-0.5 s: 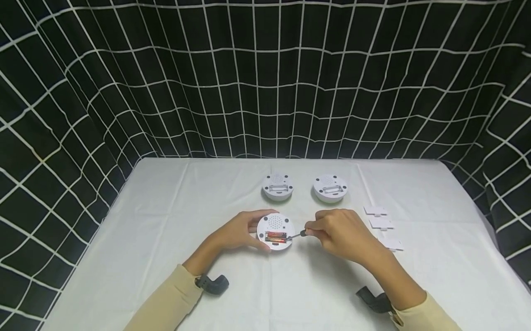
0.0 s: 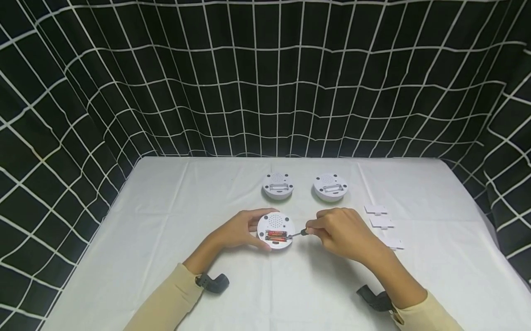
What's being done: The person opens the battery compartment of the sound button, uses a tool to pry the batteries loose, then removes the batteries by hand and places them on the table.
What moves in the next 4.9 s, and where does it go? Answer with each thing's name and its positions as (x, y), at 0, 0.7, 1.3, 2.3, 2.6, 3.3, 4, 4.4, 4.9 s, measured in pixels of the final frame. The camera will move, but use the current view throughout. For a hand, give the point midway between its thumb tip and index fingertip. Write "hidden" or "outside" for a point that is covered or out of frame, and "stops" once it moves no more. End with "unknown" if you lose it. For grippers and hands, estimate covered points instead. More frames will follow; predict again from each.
yellow-handled screwdriver: (309, 231) (310, 226) (307, 230) (296, 228) (302, 226) (307, 228) stops

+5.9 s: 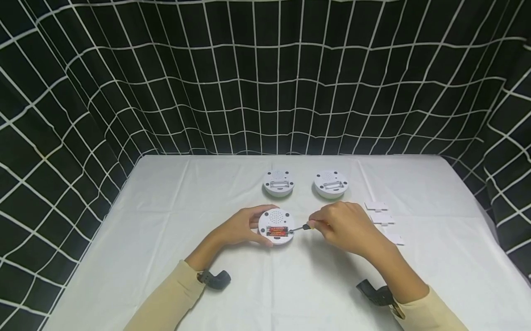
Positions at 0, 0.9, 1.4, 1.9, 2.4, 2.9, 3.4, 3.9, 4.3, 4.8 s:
yellow-handled screwdriver: (310, 226) (291, 250) (282, 259) (277, 262) (279, 265) (279, 273) (276, 275) stops
right hand: (317, 218) (299, 242) (294, 252) (289, 256) (293, 259) (295, 266) (292, 268) (292, 265) (288, 239) (295, 220)

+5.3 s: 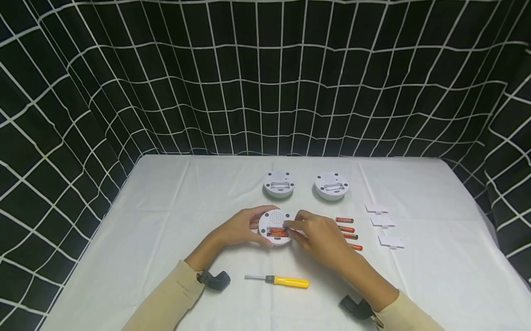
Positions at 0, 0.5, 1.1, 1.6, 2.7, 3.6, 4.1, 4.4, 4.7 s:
red AAA battery: (278, 230) (278, 229) (279, 230) (281, 230) (298, 229) (332, 238) (346, 254) (352, 257) (353, 259)
right hand: (297, 223) (298, 224) (298, 224) (301, 223) (316, 221) (347, 231) (360, 243) (365, 245) (366, 248)

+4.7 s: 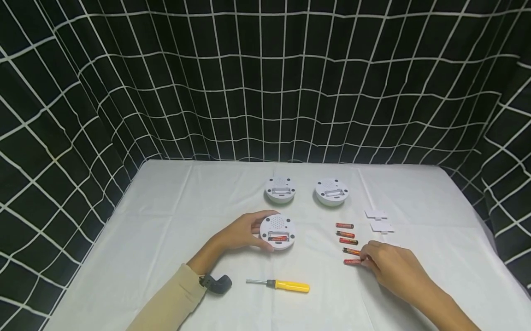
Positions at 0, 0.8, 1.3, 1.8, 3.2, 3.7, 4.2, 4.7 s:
right hand: (366, 253) (367, 258) (368, 250) (335, 239) (298, 232) stops

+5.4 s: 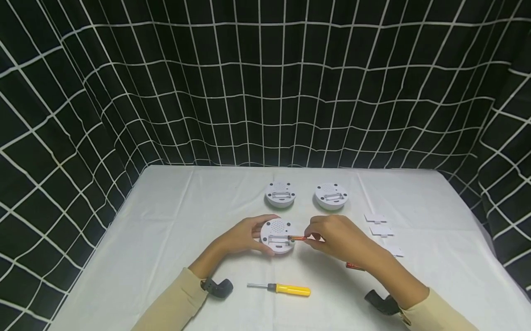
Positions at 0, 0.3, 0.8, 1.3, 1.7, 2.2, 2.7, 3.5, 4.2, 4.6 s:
red AAA battery: (298, 238) (310, 242) (330, 259) (346, 270) (352, 275) stops
right hand: (314, 234) (325, 239) (345, 254) (359, 264) (366, 267) (370, 271) (370, 272) (340, 242) (308, 230) (301, 231)

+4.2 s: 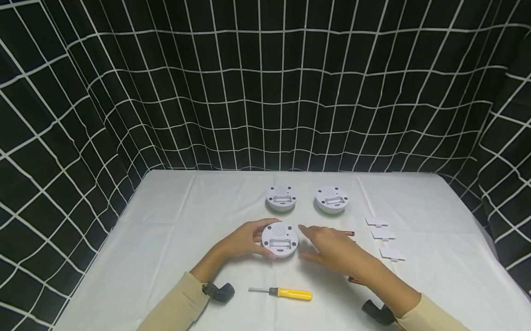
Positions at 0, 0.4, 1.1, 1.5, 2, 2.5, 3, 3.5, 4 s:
white round sound button: (280, 240) (280, 240) (279, 235) (273, 227) (259, 210) (242, 193) (237, 189) (237, 194) (237, 195)
left hand: (288, 231) (287, 231) (287, 227) (282, 220) (268, 204) (252, 191) (247, 187) stops
right hand: (309, 233) (302, 234) (297, 231) (291, 224) (279, 206) (262, 192) (259, 188) (258, 195) (260, 196)

